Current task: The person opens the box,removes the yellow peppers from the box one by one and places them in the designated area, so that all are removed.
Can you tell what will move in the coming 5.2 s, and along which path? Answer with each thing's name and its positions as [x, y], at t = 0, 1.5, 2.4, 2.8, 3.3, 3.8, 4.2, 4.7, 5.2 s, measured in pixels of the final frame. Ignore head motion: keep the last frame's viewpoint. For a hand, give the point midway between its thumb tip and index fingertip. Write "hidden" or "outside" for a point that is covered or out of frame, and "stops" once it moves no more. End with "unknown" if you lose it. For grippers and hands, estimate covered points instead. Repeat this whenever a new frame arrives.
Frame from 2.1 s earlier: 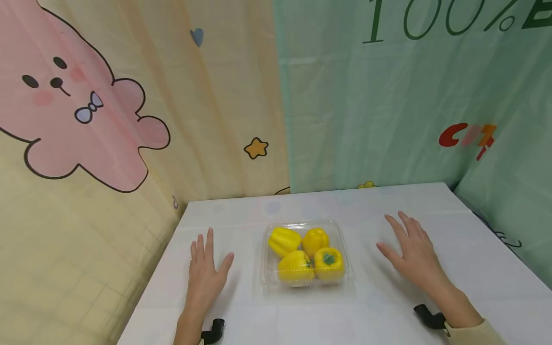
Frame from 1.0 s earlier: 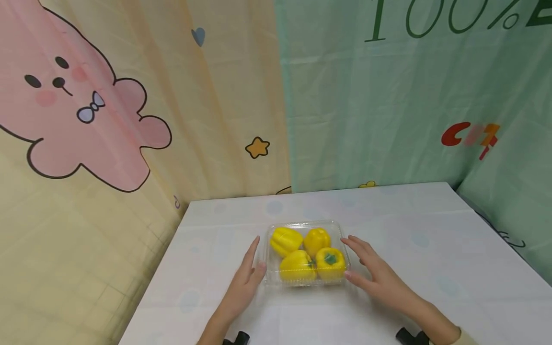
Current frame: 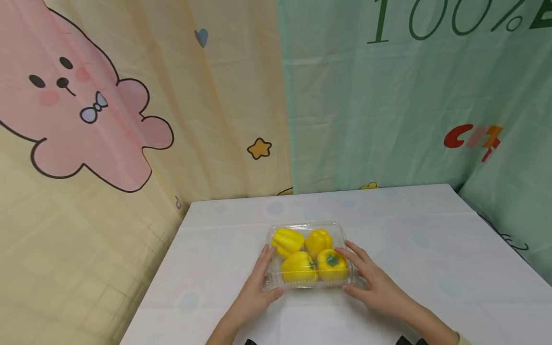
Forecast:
clear plastic clamshell box: [309, 255] [309, 254] [310, 253] [310, 255] [311, 253] [311, 252] [310, 251] [310, 247] [310, 243]
left hand: [278, 269] [274, 271] [273, 269] [273, 269] [270, 257] [271, 247] [266, 235] [262, 231] [262, 223]
right hand: [337, 268] [337, 265] [340, 265] [341, 265] [345, 253] [347, 242] [348, 234] [346, 226] [344, 216]

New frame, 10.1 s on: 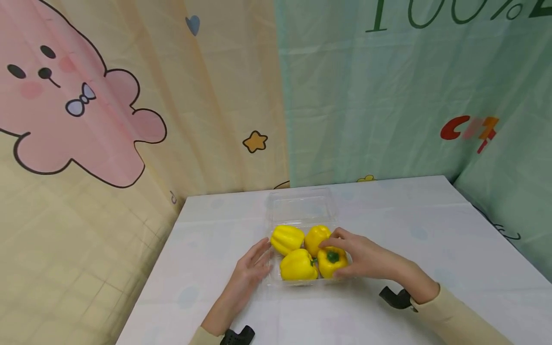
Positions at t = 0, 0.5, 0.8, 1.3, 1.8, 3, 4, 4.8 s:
yellow bell pepper: [332, 262] [332, 261] [332, 261] [332, 260] [333, 257] [343, 249] [370, 237] [386, 233]
right hand: [325, 264] [325, 264] [325, 264] [324, 263] [327, 259] [336, 250] [365, 236] [382, 230]

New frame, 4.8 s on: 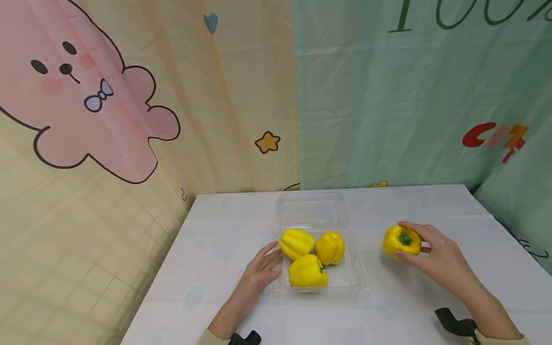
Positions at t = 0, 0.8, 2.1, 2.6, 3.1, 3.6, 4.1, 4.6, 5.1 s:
yellow bell pepper: [401, 242] [414, 244] [410, 245] stops
right hand: [397, 240] [408, 241] [409, 246] [409, 245] [408, 242] [402, 232] [379, 228] [349, 231] [328, 246]

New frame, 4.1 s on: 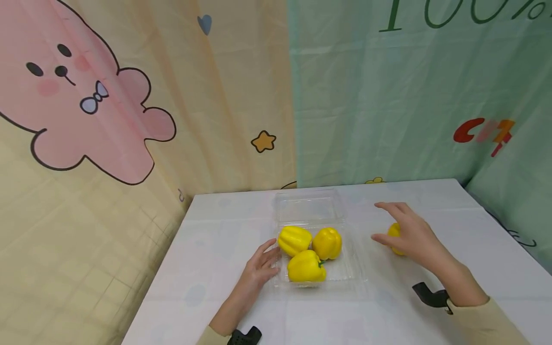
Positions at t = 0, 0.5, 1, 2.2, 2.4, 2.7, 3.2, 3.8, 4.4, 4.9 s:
right hand: [375, 222] [346, 226] [326, 241] [323, 250] [325, 250] [326, 250] [324, 247] [325, 252] [324, 244] [326, 241]

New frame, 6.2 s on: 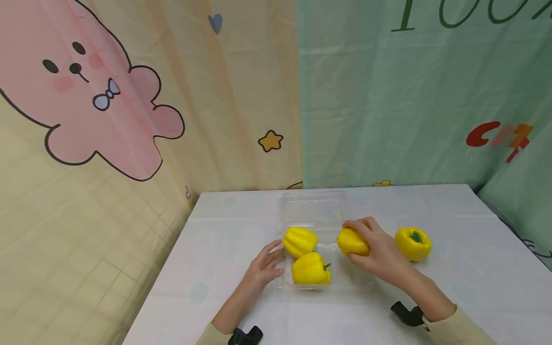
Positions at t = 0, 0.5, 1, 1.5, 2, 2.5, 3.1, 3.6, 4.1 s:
yellow bell pepper: [353, 241] [356, 242] [362, 241] [367, 240] [379, 237] [386, 233] [385, 234] [384, 240] [383, 241]
right hand: [346, 241] [348, 240] [352, 239] [362, 238] [372, 234] [380, 233] [380, 236] [378, 240] [378, 243]

